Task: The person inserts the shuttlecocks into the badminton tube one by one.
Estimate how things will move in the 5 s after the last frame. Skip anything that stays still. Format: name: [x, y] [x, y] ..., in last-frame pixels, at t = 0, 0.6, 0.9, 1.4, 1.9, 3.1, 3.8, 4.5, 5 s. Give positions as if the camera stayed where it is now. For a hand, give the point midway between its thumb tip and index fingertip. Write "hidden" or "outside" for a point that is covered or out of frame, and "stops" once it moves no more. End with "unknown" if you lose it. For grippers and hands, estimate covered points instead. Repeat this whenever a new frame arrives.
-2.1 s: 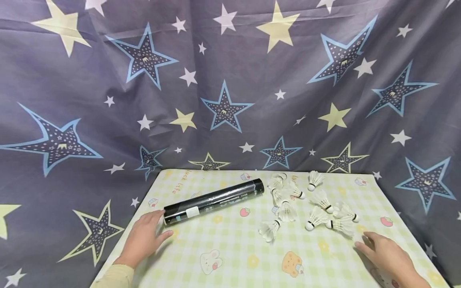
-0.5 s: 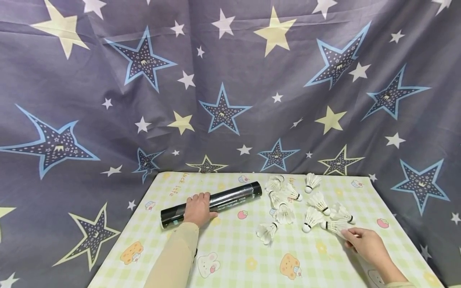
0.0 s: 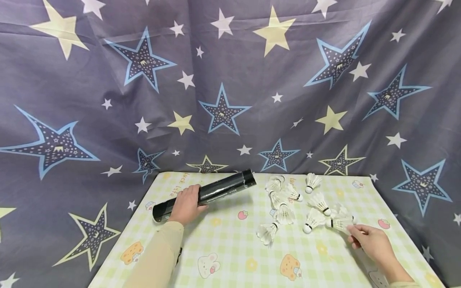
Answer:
black badminton tube: [205, 196] [204, 201] [206, 201] [209, 203] [219, 205] [222, 208] stops
white feather shuttlecock: [340, 225] [329, 208] [314, 199] [304, 196] [288, 198] hidden hidden hidden hidden
left hand: [199, 195] [196, 200] [198, 201] [202, 203] [211, 205] [215, 206] stops
right hand: [340, 225] [332, 209] [318, 201] [306, 198] [291, 200] [274, 210] [270, 214] [267, 219] [276, 212]

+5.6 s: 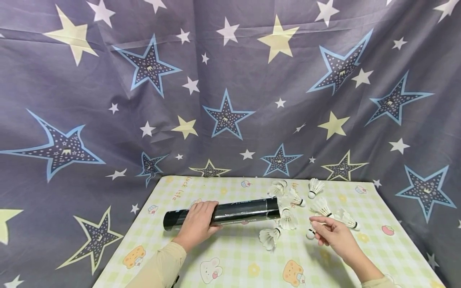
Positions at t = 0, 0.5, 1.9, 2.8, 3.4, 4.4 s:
black badminton tube: [222, 214] [221, 216] [219, 220] stops
white feather shuttlecock: [313, 231] [313, 231] [317, 227] [320, 227] [321, 222] [312, 213]
right hand: [304, 219] [329, 221] [316, 225] [322, 229] [323, 225] [318, 218]

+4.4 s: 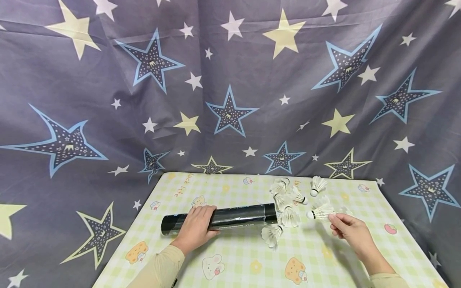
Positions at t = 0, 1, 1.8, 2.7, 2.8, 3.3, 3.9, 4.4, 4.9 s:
black badminton tube: [219, 219] [220, 220] [221, 220] [226, 218] [226, 218] [228, 219] stops
white feather shuttlecock: [321, 213] [312, 210] [297, 211] [289, 211] [289, 211] [288, 213] hidden hidden hidden
left hand: [213, 218] [214, 218] [215, 218] [219, 218] [220, 218] stops
right hand: [320, 216] [311, 214] [298, 214] [287, 217] [287, 217] [283, 220] [279, 223] [278, 223] [276, 228]

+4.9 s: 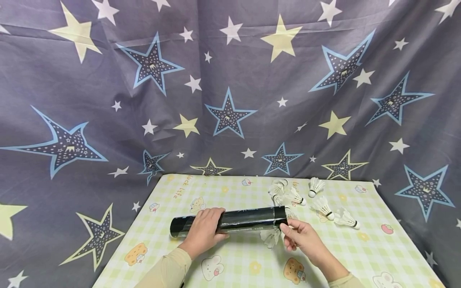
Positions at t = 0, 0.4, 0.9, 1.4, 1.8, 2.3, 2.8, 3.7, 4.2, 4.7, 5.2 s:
right hand: [274, 228] [271, 229] [271, 230] [278, 227] [289, 227] [311, 219] [337, 213] [333, 213] [332, 221] [331, 219] [336, 222]

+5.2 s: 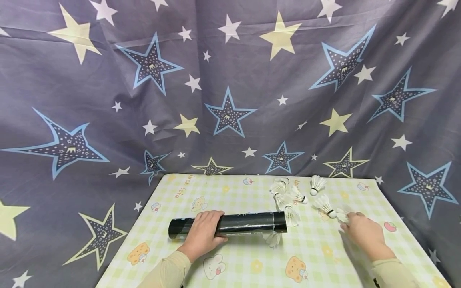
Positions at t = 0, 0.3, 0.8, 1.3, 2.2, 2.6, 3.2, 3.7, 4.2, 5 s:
white feather shuttlecock: [341, 215] [334, 217] [332, 223] [304, 220] [293, 220] hidden hidden hidden hidden hidden
white feather shuttlecock: [325, 207] [325, 207] [325, 207] [325, 207] [325, 207] [325, 207] [325, 207] [325, 207] [325, 207] [312, 211]
right hand: [338, 220] [331, 216] [331, 221] [304, 219] [286, 229] [283, 231] [279, 236] [279, 236] [298, 222] [307, 211]

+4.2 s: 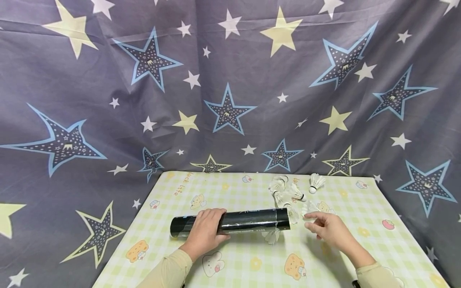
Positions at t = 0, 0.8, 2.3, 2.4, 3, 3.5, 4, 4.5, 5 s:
white feather shuttlecock: [310, 210] [313, 211] [315, 211] [315, 214] [321, 217] [318, 219] [312, 221] [302, 214] [294, 218]
right hand: [297, 220] [306, 209] [310, 215] [310, 213] [325, 215] [318, 220] [311, 222] [302, 218] [288, 223]

